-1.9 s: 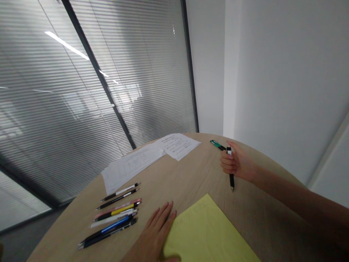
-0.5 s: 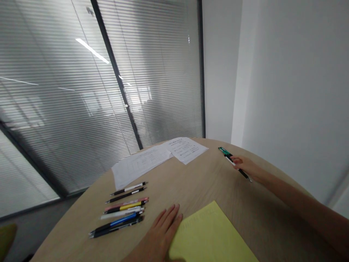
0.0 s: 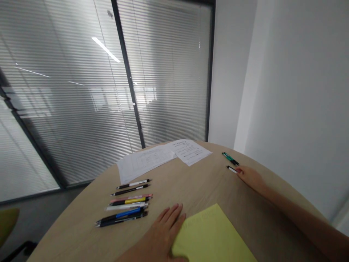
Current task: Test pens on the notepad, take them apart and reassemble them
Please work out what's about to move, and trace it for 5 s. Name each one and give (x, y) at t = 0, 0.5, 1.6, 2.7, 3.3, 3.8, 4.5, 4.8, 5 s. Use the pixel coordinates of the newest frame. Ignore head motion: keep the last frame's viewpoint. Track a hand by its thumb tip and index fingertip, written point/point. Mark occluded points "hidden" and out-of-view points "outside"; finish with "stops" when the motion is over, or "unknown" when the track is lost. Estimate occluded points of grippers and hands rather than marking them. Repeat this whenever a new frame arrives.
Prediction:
white pen with black grip: (238, 172) (241, 174) (231, 162) stops
white pen with black grip: (134, 184) (134, 184) (134, 184) (134, 184) (134, 184) (138, 180) (136, 173) (147, 180) (147, 180)
left hand: outside/(188, 217) outside/(187, 217) (186, 258)/(187, 218) (189, 261)/(188, 215) (144, 184)/(148, 183) (145, 183)/(145, 184) (127, 152)/(129, 164) (143, 158)/(137, 170) (140, 154)/(137, 170)
right hand: (239, 172)/(235, 171) (251, 181)/(251, 182) (235, 168)/(238, 170) (224, 171)/(225, 175) (215, 186)/(213, 185) (215, 185)/(212, 184) (217, 184)/(212, 184) (219, 184)/(213, 184) (219, 184)/(213, 184)

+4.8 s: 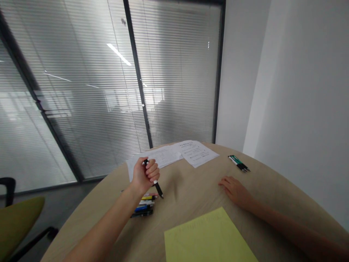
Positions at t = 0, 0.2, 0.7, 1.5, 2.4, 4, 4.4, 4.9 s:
white pen with black grip: (154, 179) (154, 179) (161, 184) (160, 185) (178, 199) (224, 211) (215, 214) (215, 214)
yellow notepad: (209, 239) (209, 239) (209, 239) (209, 239) (209, 239) (235, 239) stops
left hand: (150, 157)/(144, 169) (148, 153)/(145, 169) (153, 155)/(151, 173) (159, 159)/(152, 172) (165, 165)/(170, 181) outside outside/(244, 254) unknown
right hand: (226, 187)/(219, 187) (226, 187)/(219, 187) (226, 187)/(219, 186) (226, 187)/(219, 186) (190, 210)/(186, 209) (199, 216)/(203, 223) (193, 220)/(196, 221) (198, 219)/(202, 223)

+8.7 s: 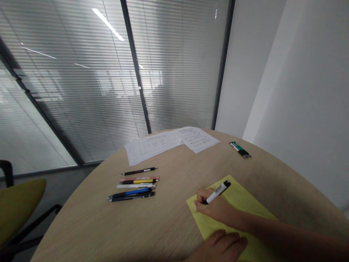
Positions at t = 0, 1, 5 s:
white pen with black grip: (215, 194) (214, 195) (220, 182)
right hand: (199, 203)/(203, 206) (198, 201)/(203, 204) (201, 189)/(208, 192)

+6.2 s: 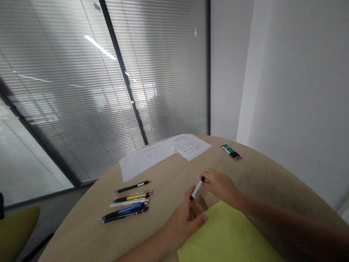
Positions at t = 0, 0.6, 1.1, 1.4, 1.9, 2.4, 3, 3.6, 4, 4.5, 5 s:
white pen with black grip: (198, 187) (192, 181) (192, 181) (189, 180) stops
left hand: (205, 217)/(196, 187) (179, 181)/(185, 187) (181, 185)/(182, 187) (181, 185)/(181, 183) (184, 189)/(184, 186) (183, 188)/(184, 183) (181, 185)/(182, 182) (180, 185)/(180, 182) (182, 189)/(183, 186) (175, 178)/(178, 190) (177, 181)/(178, 193)
right hand: (205, 181)/(201, 180) (201, 182)/(203, 181) (200, 181)/(203, 182) (202, 171)/(205, 179) (203, 170)/(208, 178) (203, 171)/(207, 178) stops

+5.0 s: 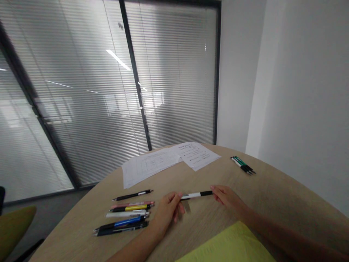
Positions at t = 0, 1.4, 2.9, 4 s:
white pen with black grip: (195, 195) (193, 191) (188, 188) (190, 191)
small pen tip cone: hidden (212, 185) (221, 178) (225, 179)
left hand: (182, 192)/(182, 207) (181, 190)/(181, 204) (176, 188)/(178, 201) (178, 189)/(179, 200)
right hand: (210, 187)/(217, 200) (209, 187)/(212, 195) (226, 181)/(222, 181) (214, 189)/(212, 193)

